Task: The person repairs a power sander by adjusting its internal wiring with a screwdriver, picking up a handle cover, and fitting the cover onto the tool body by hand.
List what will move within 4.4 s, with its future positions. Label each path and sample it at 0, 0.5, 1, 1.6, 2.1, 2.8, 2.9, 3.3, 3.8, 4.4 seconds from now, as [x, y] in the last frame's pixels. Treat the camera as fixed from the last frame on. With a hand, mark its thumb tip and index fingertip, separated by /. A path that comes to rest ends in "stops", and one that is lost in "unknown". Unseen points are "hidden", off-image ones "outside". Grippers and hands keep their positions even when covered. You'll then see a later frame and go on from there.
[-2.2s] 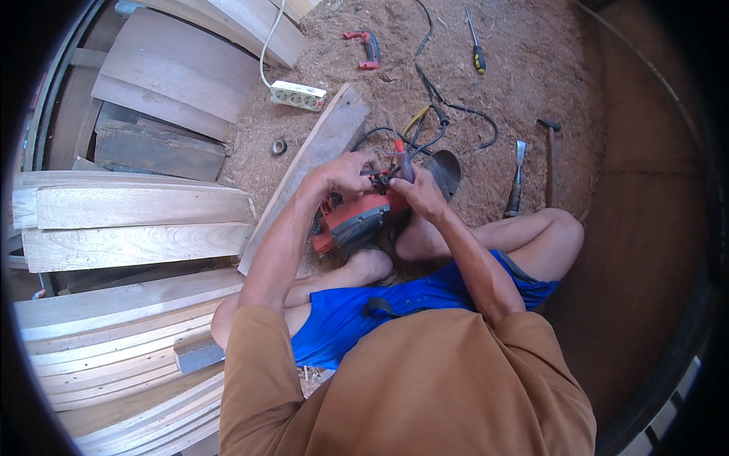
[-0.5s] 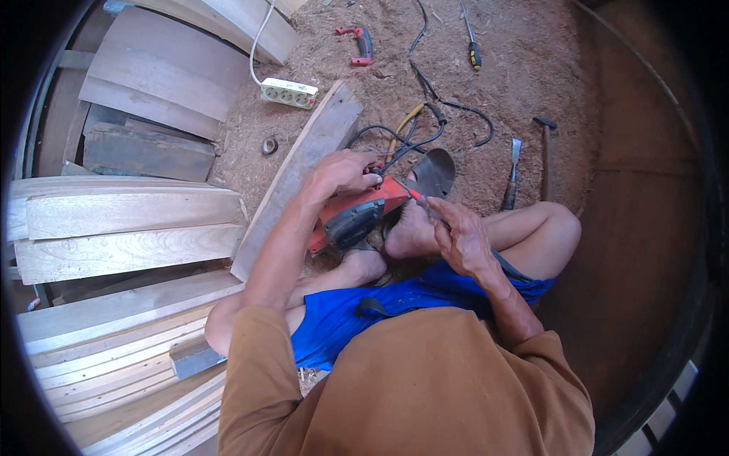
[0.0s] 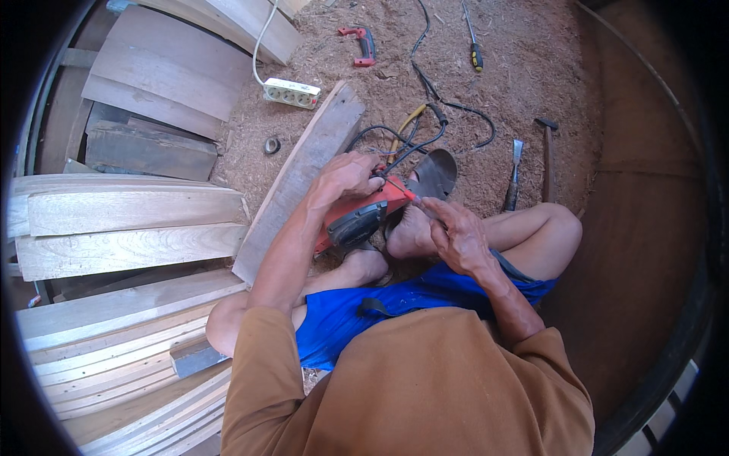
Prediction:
right hand: [436, 224]/[426, 202] [435, 225]/[423, 202] [427, 235]/[413, 207] [420, 230]/[416, 205] [422, 223]/[424, 207] [416, 213]/[416, 210] [419, 223]/[420, 202] [419, 221]/[414, 203] [425, 228]/[417, 206] [417, 217]/[416, 202]

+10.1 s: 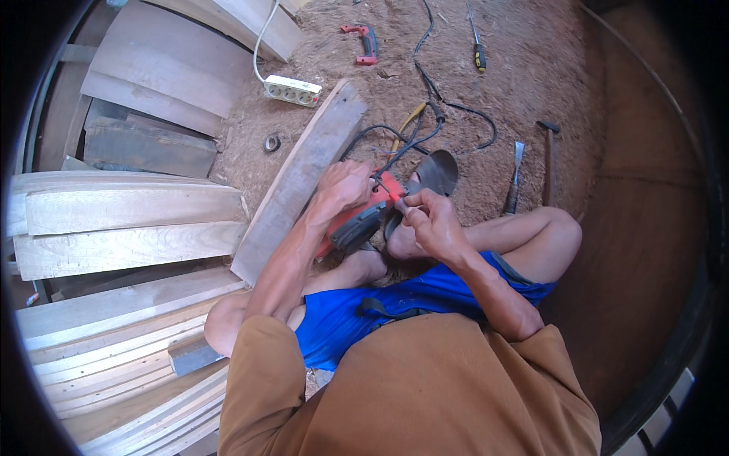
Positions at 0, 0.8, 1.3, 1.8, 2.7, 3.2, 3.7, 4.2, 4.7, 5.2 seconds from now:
right hand: [406, 209]/[405, 201] [410, 217]/[410, 201] [413, 213]/[423, 201] [415, 212]/[426, 206] [412, 224]/[405, 198] [408, 215]/[402, 198] [408, 221]/[406, 204] [417, 213]/[412, 194] [421, 218]/[413, 199] [423, 218]/[415, 196]

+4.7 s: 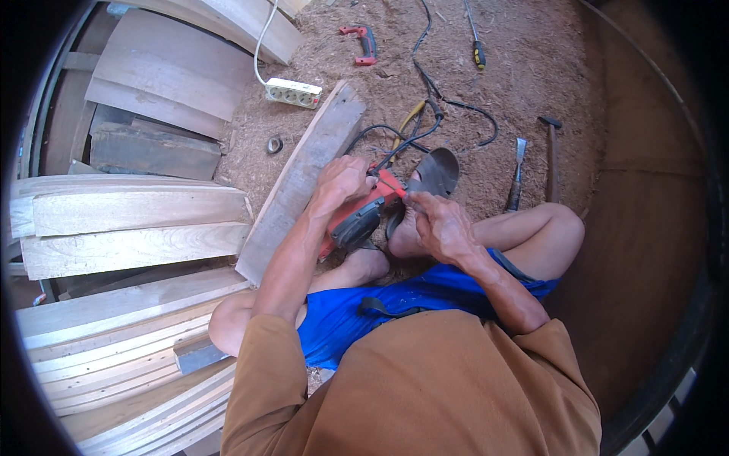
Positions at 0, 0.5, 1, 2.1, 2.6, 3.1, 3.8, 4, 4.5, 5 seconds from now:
red and black power sander: [359, 212] [359, 212] [360, 213] [359, 213] [357, 214] [357, 213] [354, 214] [355, 215] [375, 230] [374, 221]
red and gray screwdriver: [406, 196] [407, 197] [404, 195] [404, 196] [401, 195] [405, 197] [404, 195] [410, 191] [440, 213] [453, 199]
left hand: [373, 181]/[362, 170] [373, 182]/[362, 171] [372, 182]/[364, 169] [374, 182]/[365, 169] [372, 183]/[364, 170] [373, 182]/[362, 169] [370, 184]/[362, 168] [371, 184]/[361, 172] [394, 201]/[393, 192] [396, 190]/[404, 178]
right hand: [421, 215]/[413, 196] [424, 215]/[415, 194] [415, 214]/[408, 195] [413, 205]/[414, 194] [414, 211]/[410, 198] [417, 214]/[415, 188] [413, 200]/[414, 188] [418, 198]/[418, 185] [463, 226]/[455, 212] [474, 219]/[467, 201]

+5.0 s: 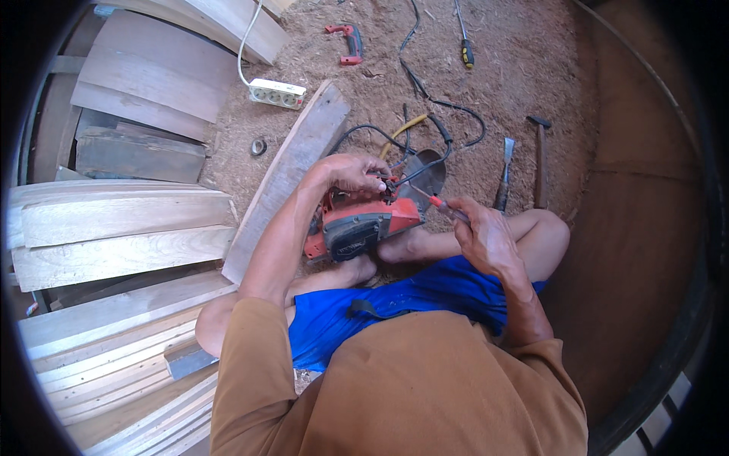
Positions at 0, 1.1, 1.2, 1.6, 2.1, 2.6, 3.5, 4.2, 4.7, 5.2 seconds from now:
red and black power sander: [359, 223] [360, 226] [360, 227] [362, 232] stops
red and gray screwdriver: [439, 203] [422, 213] [423, 218] [421, 229] [416, 241] stops
left hand: [381, 192]/[390, 180] [383, 191]/[389, 181] [385, 193]/[389, 182] [385, 199]/[379, 189] [386, 208]/[381, 195] stops
right hand: [460, 223]/[452, 204] [444, 238]/[436, 211] [444, 244]/[435, 218] [439, 259]/[434, 231] [427, 270]/[427, 243] [419, 267]/[421, 248] [420, 258]/[417, 246] [421, 257]/[418, 250] [420, 267]/[425, 246] [417, 257]/[416, 249]

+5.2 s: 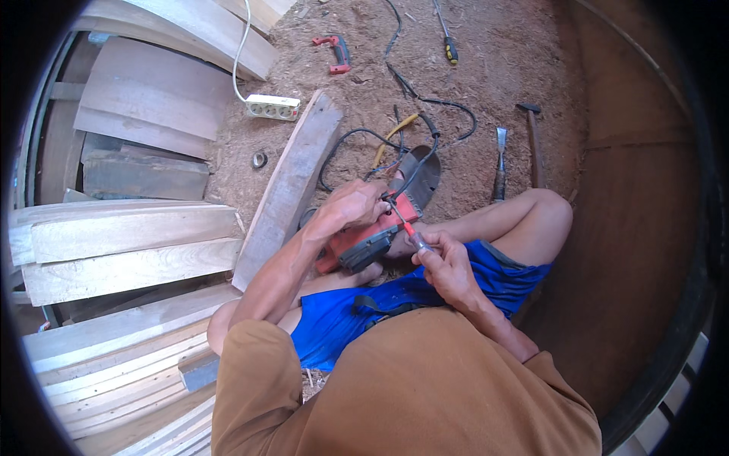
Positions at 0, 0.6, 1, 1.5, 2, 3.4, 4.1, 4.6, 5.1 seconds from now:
red and gray screwdriver: [412, 233] [410, 235] [412, 232] [430, 232] [419, 228] [414, 228] stops
right hand: [419, 249]/[418, 243] [419, 259]/[419, 242] [421, 250]/[419, 235] [445, 260]/[439, 236] [436, 253]/[431, 231] [424, 239]/[418, 236] [422, 251]/[426, 232] [420, 247]/[424, 241] [418, 238]/[422, 239]

